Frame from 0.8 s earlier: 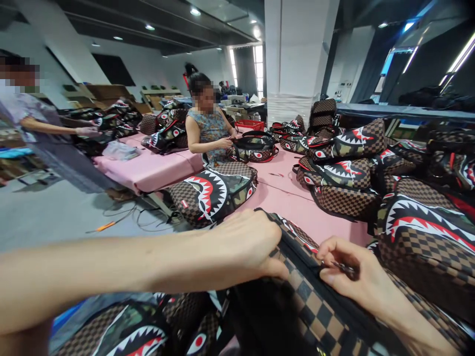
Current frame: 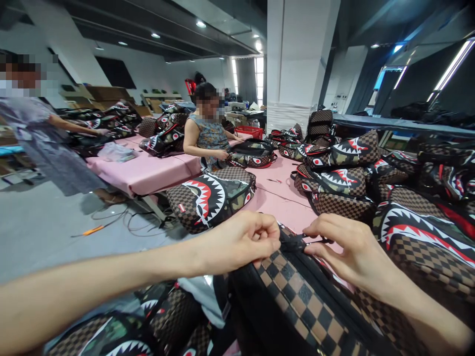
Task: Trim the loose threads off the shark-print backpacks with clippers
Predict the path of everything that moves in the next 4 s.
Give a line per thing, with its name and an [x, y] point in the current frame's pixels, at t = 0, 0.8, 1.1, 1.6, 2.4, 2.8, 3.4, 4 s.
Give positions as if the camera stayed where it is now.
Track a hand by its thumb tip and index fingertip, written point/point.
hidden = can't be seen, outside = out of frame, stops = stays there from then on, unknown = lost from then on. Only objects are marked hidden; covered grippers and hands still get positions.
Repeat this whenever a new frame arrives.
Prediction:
brown checkered shark-print backpack: [304, 302] [310, 289] [315, 267] [303, 231] [292, 257] [285, 252] [276, 260] [270, 268]
small metal thread clippers: [321, 240] [367, 238] [392, 271] [327, 307] [347, 185] [346, 220] [309, 181] hidden
left hand: [284, 247]/[274, 252] [255, 284]/[278, 236] [292, 218]/[275, 217] [302, 165]/[304, 160] [303, 194]/[302, 192] [301, 189]/[300, 190] [279, 200]/[275, 187] [265, 200]/[269, 204]
right hand: [309, 244]/[307, 241] [355, 238]/[353, 221] [368, 257]/[350, 255] [323, 292]/[324, 272] [329, 184]/[338, 196] [326, 218]/[322, 213] [300, 182]/[296, 184] [302, 200]/[304, 202]

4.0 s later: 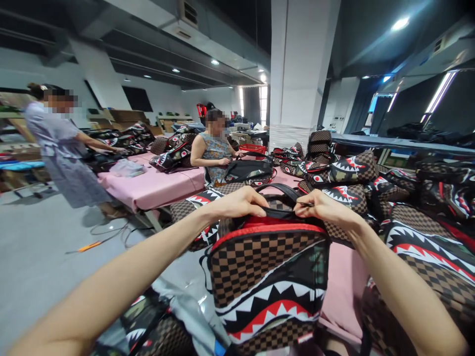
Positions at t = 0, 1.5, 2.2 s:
brown checkered shark-print backpack: [269, 282] [264, 241] [265, 238]
left hand: [265, 216]/[269, 220] [267, 203]/[262, 208] [266, 202]/[261, 207]
right hand: [299, 217]/[301, 219] [302, 197]/[299, 196] [305, 199]/[300, 201]

